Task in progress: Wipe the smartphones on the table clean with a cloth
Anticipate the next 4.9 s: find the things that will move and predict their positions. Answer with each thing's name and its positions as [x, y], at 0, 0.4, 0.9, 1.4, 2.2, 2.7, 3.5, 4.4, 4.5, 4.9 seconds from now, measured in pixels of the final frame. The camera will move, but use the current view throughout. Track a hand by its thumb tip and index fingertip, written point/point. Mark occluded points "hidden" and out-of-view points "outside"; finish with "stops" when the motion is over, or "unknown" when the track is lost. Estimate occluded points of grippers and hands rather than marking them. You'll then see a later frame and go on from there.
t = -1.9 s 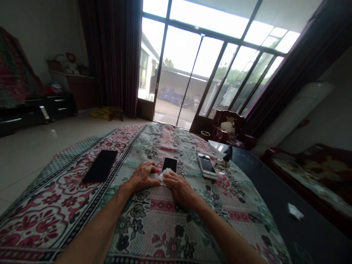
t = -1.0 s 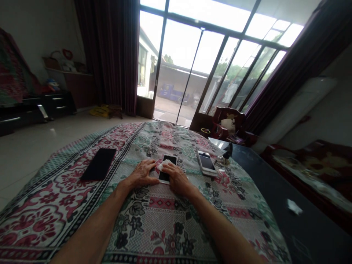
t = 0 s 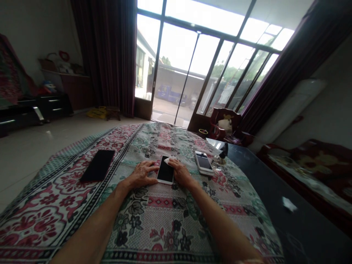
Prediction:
white wiping cloth: [168, 161] [168, 172] [168, 175] [166, 178] [164, 156] [164, 172] [170, 158] [169, 164] [167, 166] [169, 162]
right hand: [175, 168]/[165, 163] [174, 183]/[163, 177] [173, 187]/[163, 179] [169, 189]/[160, 184] [166, 162]/[160, 160] [167, 182]/[160, 179] [174, 162]/[169, 159] [171, 166]/[169, 169] [169, 168]/[166, 171] [171, 165]/[166, 165]

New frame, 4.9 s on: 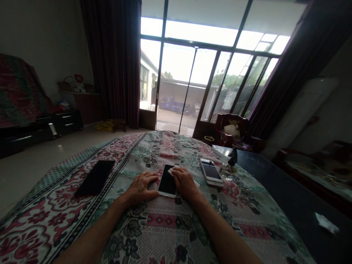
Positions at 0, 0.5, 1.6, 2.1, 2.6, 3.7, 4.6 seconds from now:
white wiping cloth: [172, 172] [165, 177] [166, 166] [175, 163] [176, 165] hidden [166, 174]
left hand: [157, 193]/[160, 179] [157, 193]/[159, 180] [158, 193]/[161, 181] [160, 193]/[162, 181] [160, 193]/[164, 185] [161, 192]/[165, 189] [162, 189]/[164, 185]
right hand: [174, 175]/[168, 175] [168, 184]/[160, 182] [171, 173]/[163, 171] [178, 171]/[170, 169] [179, 170]/[172, 169] [171, 171]/[164, 169] [173, 180]/[165, 179]

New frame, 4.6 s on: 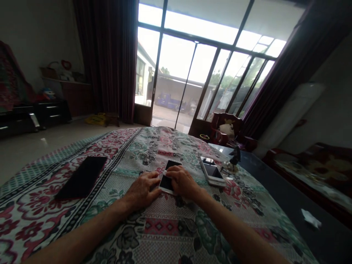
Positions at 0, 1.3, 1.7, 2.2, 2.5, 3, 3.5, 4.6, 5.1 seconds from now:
white wiping cloth: [165, 173] [160, 189] [164, 189] [170, 161] [169, 167] [171, 188] [170, 158] [163, 189] [184, 168]
left hand: [161, 190]/[163, 185] [154, 188]/[162, 181] [153, 190]/[165, 183] [153, 190]/[165, 182] [153, 190]/[165, 182] [154, 190]/[165, 184] [154, 190]/[166, 185] [153, 185]/[160, 187] [176, 191]/[167, 168]
right hand: [174, 180]/[164, 178] [171, 198]/[158, 197] [178, 191]/[166, 191] [175, 166]/[167, 162] [174, 177]/[167, 171] [181, 208]/[164, 200] [177, 167]/[167, 159] [173, 205]/[157, 201] [190, 178]/[185, 168]

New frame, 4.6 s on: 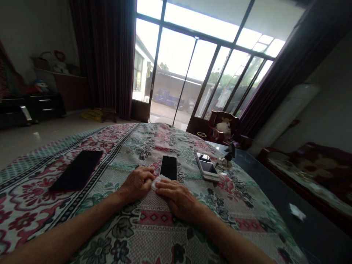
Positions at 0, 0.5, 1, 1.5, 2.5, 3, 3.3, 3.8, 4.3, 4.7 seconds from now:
white smartphone: [169, 170] [169, 171] [170, 175] stops
white wiping cloth: [158, 182] [180, 163] [181, 163] [168, 163] [157, 169] [160, 167] [163, 166] [173, 165] [167, 166] [164, 166]
left hand: [149, 179]/[156, 180] [171, 185]/[163, 163] [159, 190]/[168, 164] [155, 187]/[160, 168] [154, 188]/[157, 170] stops
right hand: [168, 197]/[153, 193] [186, 172]/[181, 162] [187, 172]/[182, 162] [177, 175]/[167, 167] [167, 176]/[153, 173] [168, 174]/[157, 170] [169, 173]/[159, 170] [176, 170]/[168, 170] [173, 171]/[165, 171] [169, 173]/[161, 170]

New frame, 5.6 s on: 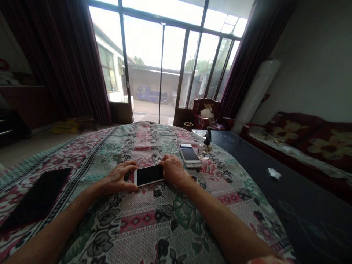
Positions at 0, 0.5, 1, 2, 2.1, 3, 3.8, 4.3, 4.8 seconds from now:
white wiping cloth: [161, 163] [149, 166] [166, 191] [164, 183] [156, 176] [153, 182] [155, 166] [146, 176] [142, 173]
right hand: [165, 168]/[160, 170] [154, 171]/[146, 172] [151, 174]/[141, 177] [155, 164]/[147, 164] [155, 163]/[147, 163] [158, 175]/[156, 177] [157, 167]/[155, 169] [151, 176]/[148, 182] [147, 176]/[141, 179]

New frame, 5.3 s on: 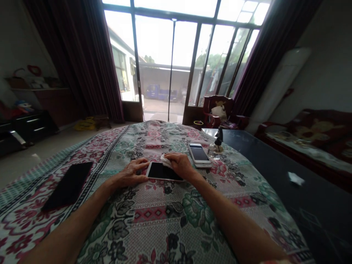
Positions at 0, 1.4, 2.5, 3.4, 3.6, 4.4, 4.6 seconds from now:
white wiping cloth: [165, 158] [151, 175] [163, 165] [154, 165] [151, 165] [149, 179] [150, 181]
right hand: [172, 161]/[161, 161] [155, 181]/[150, 177] [169, 168]/[160, 165] [160, 168]/[152, 167] [159, 169]/[149, 167] [157, 180]/[146, 180] [157, 182]/[146, 184]

